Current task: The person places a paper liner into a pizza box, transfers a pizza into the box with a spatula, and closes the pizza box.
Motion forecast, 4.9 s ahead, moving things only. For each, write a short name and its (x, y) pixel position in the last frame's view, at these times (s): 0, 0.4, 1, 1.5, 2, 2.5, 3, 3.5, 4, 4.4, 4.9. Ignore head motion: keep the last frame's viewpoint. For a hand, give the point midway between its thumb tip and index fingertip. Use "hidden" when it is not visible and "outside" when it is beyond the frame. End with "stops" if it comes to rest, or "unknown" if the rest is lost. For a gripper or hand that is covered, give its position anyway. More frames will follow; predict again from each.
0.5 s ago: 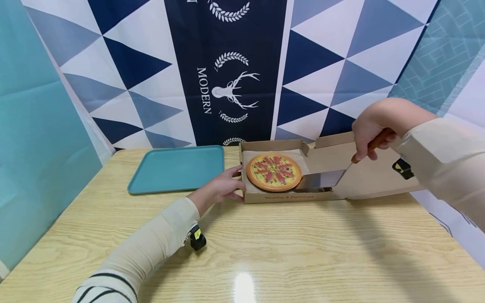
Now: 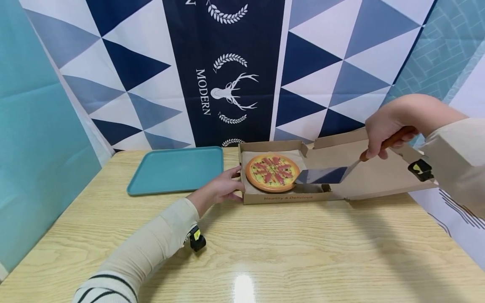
metal spatula with wooden handle: (344, 173) (340, 176) (319, 177) (300, 180) (284, 181) (262, 184) (241, 186) (225, 183) (210, 182) (195, 179) (185, 177)
left hand: (252, 178) (252, 178) (250, 182) (237, 178) (222, 185) (209, 191) (202, 194) (196, 197) stops
right hand: (384, 160) (383, 168) (361, 183) (341, 191) (322, 192) (300, 191) (279, 191) (260, 186) (240, 182) (225, 179) (211, 179)

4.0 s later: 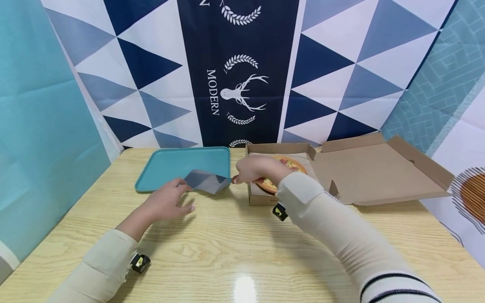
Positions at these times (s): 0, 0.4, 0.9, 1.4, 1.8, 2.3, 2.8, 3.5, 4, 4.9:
metal spatula with wooden handle: (219, 183) (204, 179) (194, 176) (187, 174) stops
left hand: (201, 199) (200, 200) (203, 201) (207, 200) (209, 200) (210, 198) (216, 194) (236, 188) (248, 186) (255, 180)
right hand: (248, 183) (233, 180) (220, 179) (214, 176) (208, 178) (209, 171) (223, 162) (263, 163) (295, 158) (368, 148)

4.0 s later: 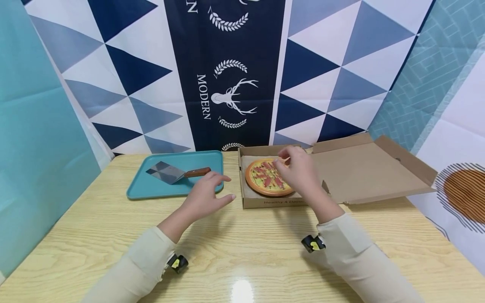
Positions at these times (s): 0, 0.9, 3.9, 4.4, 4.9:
paper liner: (297, 194) (297, 194) (297, 194) (297, 194) (308, 180)
left hand: (240, 188) (247, 182) (250, 175) stops
right hand: (286, 159) (355, 147) unknown

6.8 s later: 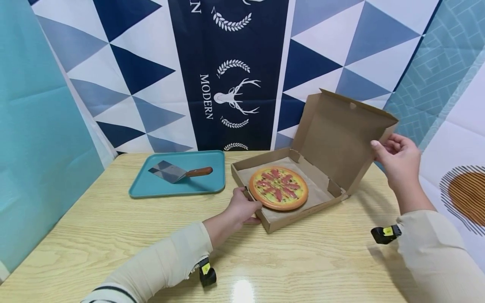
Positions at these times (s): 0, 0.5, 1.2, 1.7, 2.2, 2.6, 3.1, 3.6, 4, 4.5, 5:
toy pizza: (278, 188) (280, 189) (282, 191) (282, 191) (282, 191) (282, 191) (282, 192) (284, 193) (286, 194) stops
cardboard pizza box: (316, 171) (314, 170) (313, 170) (313, 169) (312, 169) (312, 169) (309, 169) (304, 167) (302, 166) (298, 165) (292, 164)
left hand: (260, 197) (264, 202) (268, 204) (257, 196) (247, 176) (249, 175) (249, 178) (247, 182) (245, 182) (250, 188) (251, 190)
right hand: (388, 139) (381, 137) (375, 134) (375, 134) (374, 135) (375, 134) (373, 127) (368, 122) (365, 121) (362, 121) (350, 121)

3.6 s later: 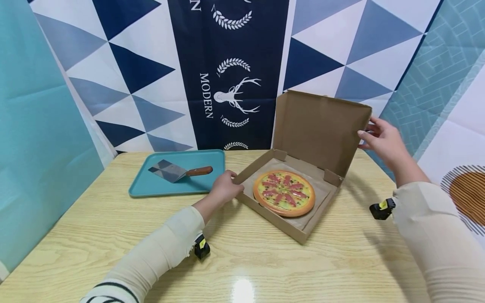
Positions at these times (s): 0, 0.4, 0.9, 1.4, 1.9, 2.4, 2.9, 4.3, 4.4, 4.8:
cardboard pizza box: (305, 167) (303, 166) (299, 165) (292, 163) (286, 163) (282, 163) stops
paper liner: (312, 180) (312, 179) (311, 177) (306, 173) (303, 172) (299, 172) stops
left hand: (248, 182) (245, 181) (250, 187) (251, 190) (251, 195) (247, 196) (254, 178) (253, 122) (252, 121) (250, 115)
right hand: (369, 121) (366, 120) (363, 121) (351, 121) (341, 124) (336, 124) (337, 126) (338, 128) (339, 125) (340, 119)

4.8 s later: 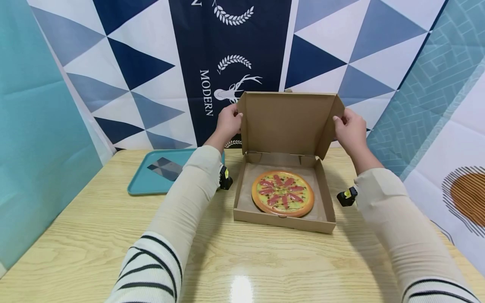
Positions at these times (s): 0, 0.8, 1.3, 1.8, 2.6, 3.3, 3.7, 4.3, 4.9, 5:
toy pizza: (283, 194) (283, 194) (283, 194) (281, 192) (280, 188) (280, 188) (279, 186) (278, 185) (278, 194) (278, 194)
cardboard pizza box: (282, 159) (282, 158) (282, 160) (282, 160) (281, 161) (281, 163) (280, 163) (279, 166) (278, 177) (278, 177)
left hand: (251, 114) (252, 112) (249, 113) (249, 108) (248, 116) (253, 126) (252, 133) (253, 150) (252, 174) (252, 177)
right hand: (342, 118) (337, 112) (337, 120) (336, 124) (339, 121) (335, 132) (335, 139) (330, 157) (326, 180) (326, 182)

